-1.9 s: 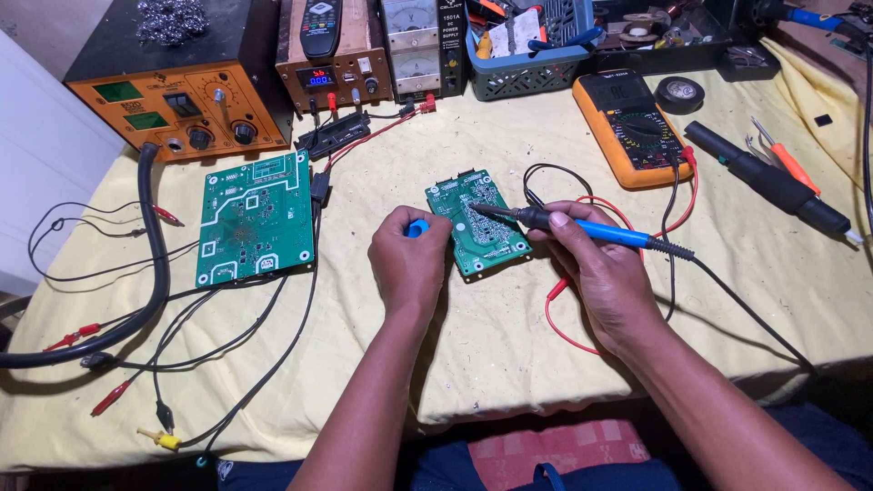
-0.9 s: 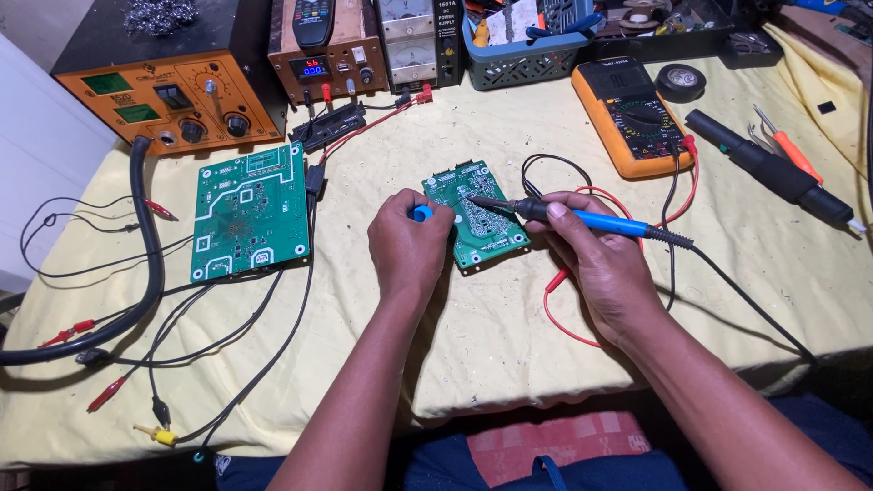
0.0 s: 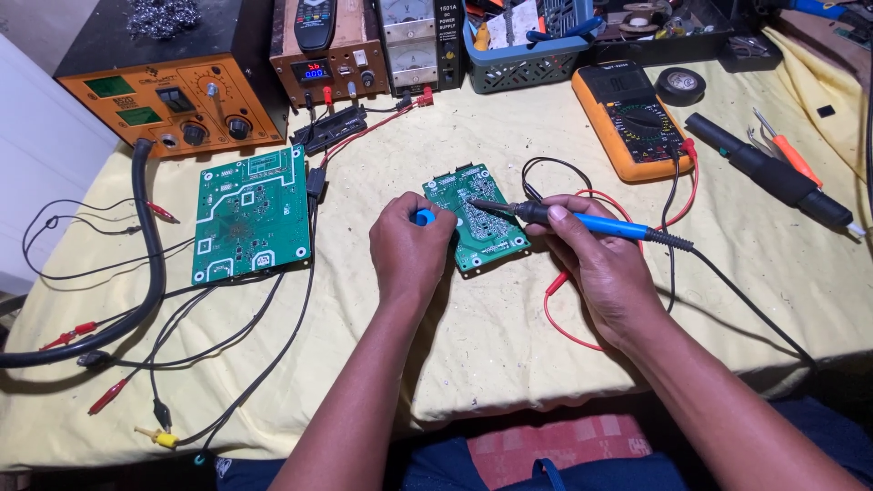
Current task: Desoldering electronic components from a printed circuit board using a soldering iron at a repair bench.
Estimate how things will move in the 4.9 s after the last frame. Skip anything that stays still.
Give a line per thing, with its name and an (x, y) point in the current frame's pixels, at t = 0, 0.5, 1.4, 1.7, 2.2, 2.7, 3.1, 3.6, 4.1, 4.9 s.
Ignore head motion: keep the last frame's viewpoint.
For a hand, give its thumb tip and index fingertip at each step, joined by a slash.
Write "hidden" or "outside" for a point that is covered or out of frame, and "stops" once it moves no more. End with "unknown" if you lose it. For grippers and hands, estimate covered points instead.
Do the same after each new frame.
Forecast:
small blue solder wire spool: (424, 218) (427, 217) (428, 217) (430, 213) (430, 212) (411, 218) (396, 224) (426, 225) (431, 220) (397, 224)
left hand: (440, 226)/(443, 224) (442, 226)/(445, 223) (443, 225)/(445, 225) (442, 224)/(445, 221) (444, 221)/(445, 218) (421, 211)/(426, 217) (421, 209)/(421, 212) (446, 231)/(445, 230) (446, 230)/(445, 228) (420, 222)/(418, 226)

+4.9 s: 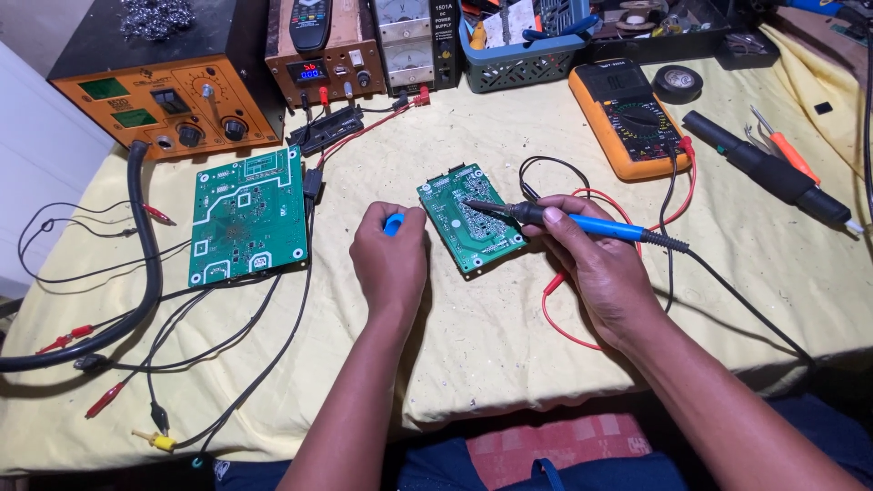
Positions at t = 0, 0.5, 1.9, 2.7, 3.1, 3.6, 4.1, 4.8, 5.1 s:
blue and black soldering iron: (578, 224) (579, 222) (591, 223) (593, 227) (596, 230) (598, 229) (593, 232) stops
small blue solder wire spool: (393, 225) (386, 233) (381, 232) (423, 214) (405, 213) (416, 212) (426, 212) (433, 208) (435, 208)
left hand: (416, 222)/(414, 226) (413, 221)/(411, 224) (409, 217)/(405, 222) (444, 211)/(440, 218) (436, 199)/(432, 210) (420, 212)/(424, 220) (448, 211)/(445, 221) (447, 211)/(449, 216) (445, 211)/(450, 214)
right hand: (544, 210)/(538, 196) (546, 210)/(539, 199) (565, 206)/(554, 195) (563, 211)/(554, 199) (563, 211)/(554, 199) (569, 209)/(558, 197) (562, 211)/(551, 197) stops

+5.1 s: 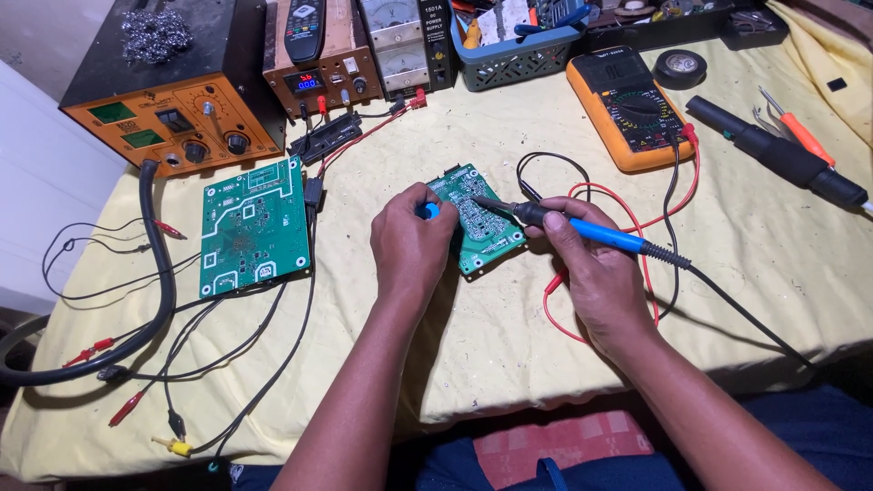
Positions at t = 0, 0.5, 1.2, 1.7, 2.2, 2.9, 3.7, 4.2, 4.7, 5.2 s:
small blue solder wire spool: (430, 211) (431, 210) (433, 207) (408, 204) (417, 208) (430, 213) (436, 211) (388, 227) (400, 233) (421, 207)
left hand: (440, 214)/(444, 217) (440, 213)/(445, 216) (442, 211)/(446, 213) (433, 191)/(430, 205) (419, 213)/(417, 218) (439, 220)/(444, 221) (446, 219)/(448, 220) (380, 192)/(394, 212) (400, 206)/(401, 214) (443, 210)/(443, 218)
right hand: (547, 208)/(539, 196) (543, 212)/(537, 201) (544, 211)/(536, 198) (543, 211)/(535, 197) (547, 210)/(538, 198) (546, 214)/(537, 201) (543, 216)/(536, 200) (543, 217)/(535, 202) (544, 213)/(536, 200) (567, 206)/(555, 194)

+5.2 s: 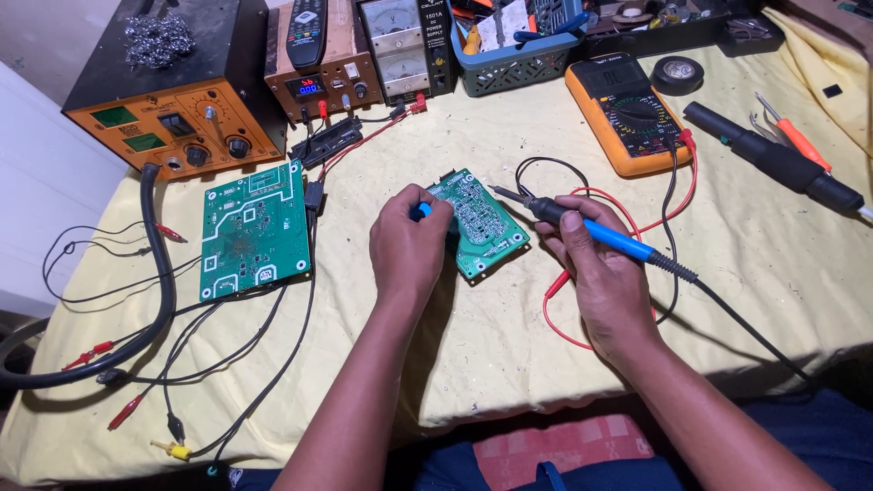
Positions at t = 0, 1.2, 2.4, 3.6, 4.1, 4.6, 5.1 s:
small blue solder wire spool: (421, 211) (438, 211) (440, 210) (421, 213) (430, 217) stops
right hand: (567, 211)/(555, 199) (550, 217)/(542, 202) stops

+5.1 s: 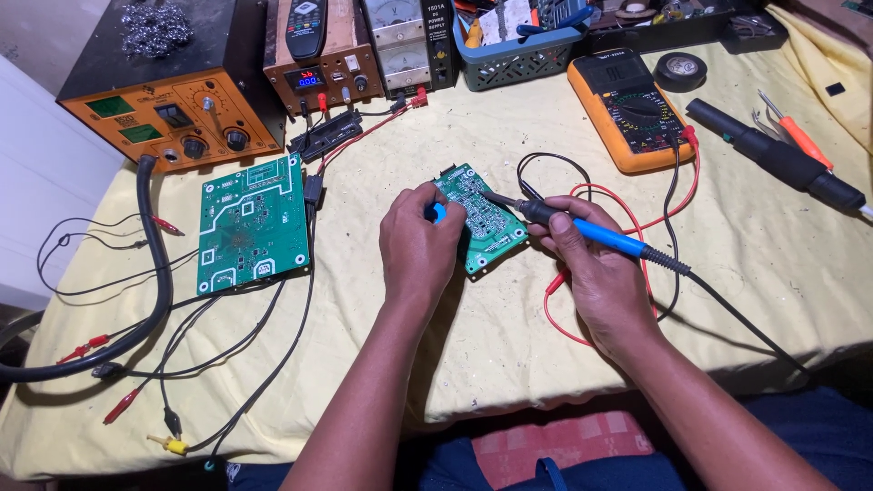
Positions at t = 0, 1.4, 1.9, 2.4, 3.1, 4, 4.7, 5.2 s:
blue and black soldering iron: (585, 229) (586, 230) (591, 227) (587, 229) (587, 229) (602, 222) stops
small blue solder wire spool: (436, 211) (425, 210) (388, 247) (395, 253) (398, 253) (440, 280) (449, 276) (456, 281)
left hand: (449, 213)/(451, 216) (443, 206)/(440, 218) (409, 229)/(411, 247) (415, 231)/(416, 251) (416, 232)/(415, 251) (479, 261)/(453, 271) (471, 272)/(476, 276) (479, 269)/(479, 283)
right hand: (552, 212)/(544, 198) (554, 212)/(545, 198) (561, 210)/(549, 199) (555, 212)/(547, 198) (555, 214)/(546, 200) (589, 202)/(572, 189) (591, 204)/(572, 189) (593, 206)/(571, 197)

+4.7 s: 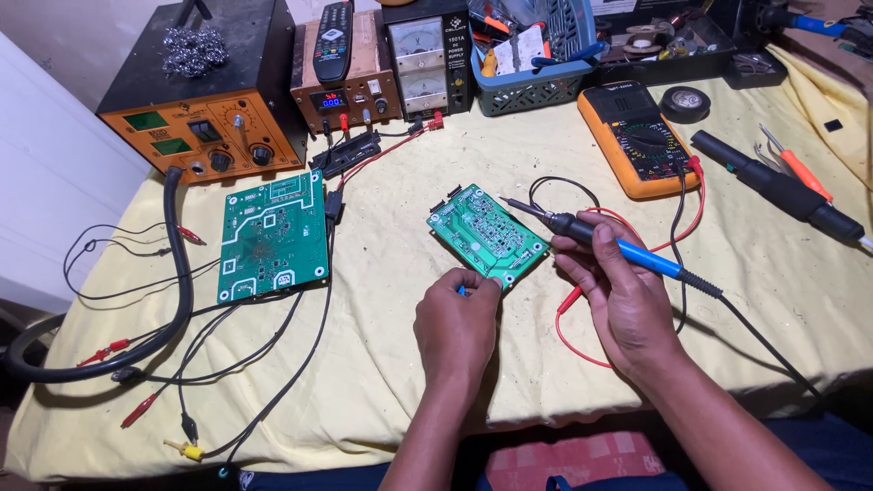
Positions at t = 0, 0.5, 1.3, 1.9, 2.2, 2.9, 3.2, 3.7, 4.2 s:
small green circuit board: (487, 239) (486, 239) (479, 245) (480, 249) (480, 254) (480, 248) (482, 245) (445, 206) (432, 200)
small blue solder wire spool: (464, 292) (470, 297) (441, 304) (441, 310) (441, 314) (444, 315) (435, 305) (398, 282) (400, 287)
left hand: (486, 288)/(489, 292) (493, 286)/(492, 300) (470, 293)/(473, 295) (471, 295)/(470, 301) (470, 301)/(470, 305) (479, 294)/(472, 297) (468, 295)/(467, 290) (398, 244)/(395, 234) (399, 251)/(393, 242)
right hand: (602, 227)/(583, 212) (604, 229)/(582, 220) (614, 238)/(586, 225) (614, 239)/(588, 225) (616, 237)/(588, 226) stops

